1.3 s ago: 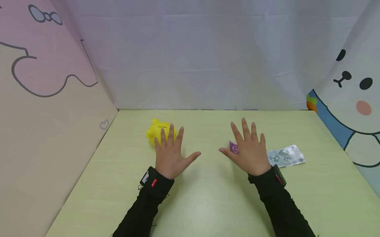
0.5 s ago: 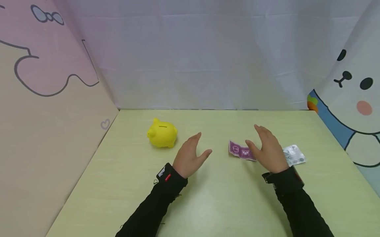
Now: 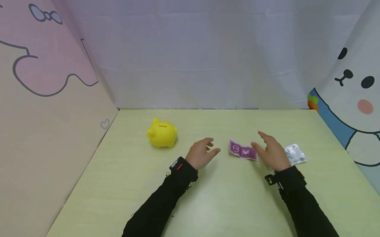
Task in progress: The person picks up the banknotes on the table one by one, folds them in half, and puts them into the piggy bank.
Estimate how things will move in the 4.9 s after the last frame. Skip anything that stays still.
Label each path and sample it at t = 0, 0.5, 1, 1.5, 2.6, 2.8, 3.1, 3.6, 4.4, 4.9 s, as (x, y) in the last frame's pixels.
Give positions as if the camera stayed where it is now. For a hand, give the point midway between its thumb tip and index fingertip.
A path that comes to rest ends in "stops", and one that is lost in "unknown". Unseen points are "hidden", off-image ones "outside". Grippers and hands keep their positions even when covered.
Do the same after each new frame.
purple banknote: (243, 151) (243, 151) (243, 151) (241, 150) (240, 143) (238, 140) (235, 136) (229, 133) (213, 128) (213, 127)
left hand: (216, 145) (228, 148) (231, 153) (229, 150) (227, 143) (225, 141) (221, 139) (216, 137) (202, 135) (203, 133)
right hand: (255, 137) (253, 141) (252, 143) (250, 144) (252, 143) (251, 141) (249, 138) (244, 132) (227, 127) (226, 127)

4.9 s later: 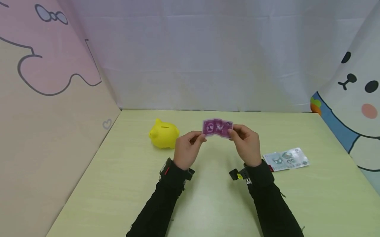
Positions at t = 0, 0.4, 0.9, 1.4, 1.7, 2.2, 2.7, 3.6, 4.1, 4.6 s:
purple banknote: (217, 128) (219, 129) (219, 131) (216, 133) (214, 133) (212, 135) (212, 135) (214, 134) (214, 135) (211, 137)
left hand: (205, 135) (209, 137) (212, 138) (215, 141) (217, 142) (218, 143) (217, 144) (219, 144) (207, 132) (209, 133)
right hand: (228, 129) (226, 130) (224, 131) (220, 133) (219, 134) (218, 134) (219, 133) (219, 135) stops

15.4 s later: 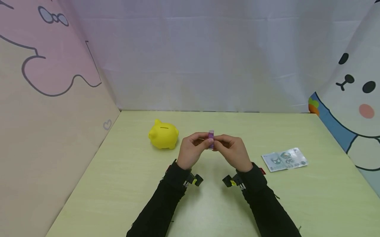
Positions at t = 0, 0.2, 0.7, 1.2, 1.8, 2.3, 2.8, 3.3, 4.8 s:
purple banknote: (211, 140) (211, 139) (210, 140) (210, 140) (208, 143) (209, 145) stops
left hand: (211, 138) (211, 137) (211, 138) (210, 138) (209, 138) (210, 140) (211, 141) (211, 141) (157, 121)
right hand: (210, 141) (210, 143) (208, 144) (209, 145) (207, 147) stops

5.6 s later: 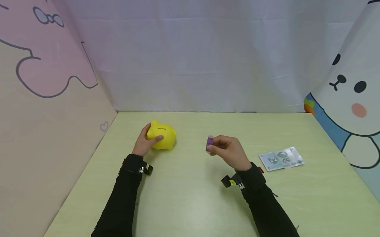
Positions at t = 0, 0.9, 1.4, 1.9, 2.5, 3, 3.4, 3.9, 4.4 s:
yellow piggy bank: (162, 136) (168, 140) (174, 143) (183, 147) (194, 152) (200, 156) (203, 158) (205, 159) (205, 160)
left hand: (155, 129) (162, 133) (169, 137) (178, 141) (189, 146) (195, 150) (198, 153) (200, 154) (201, 154)

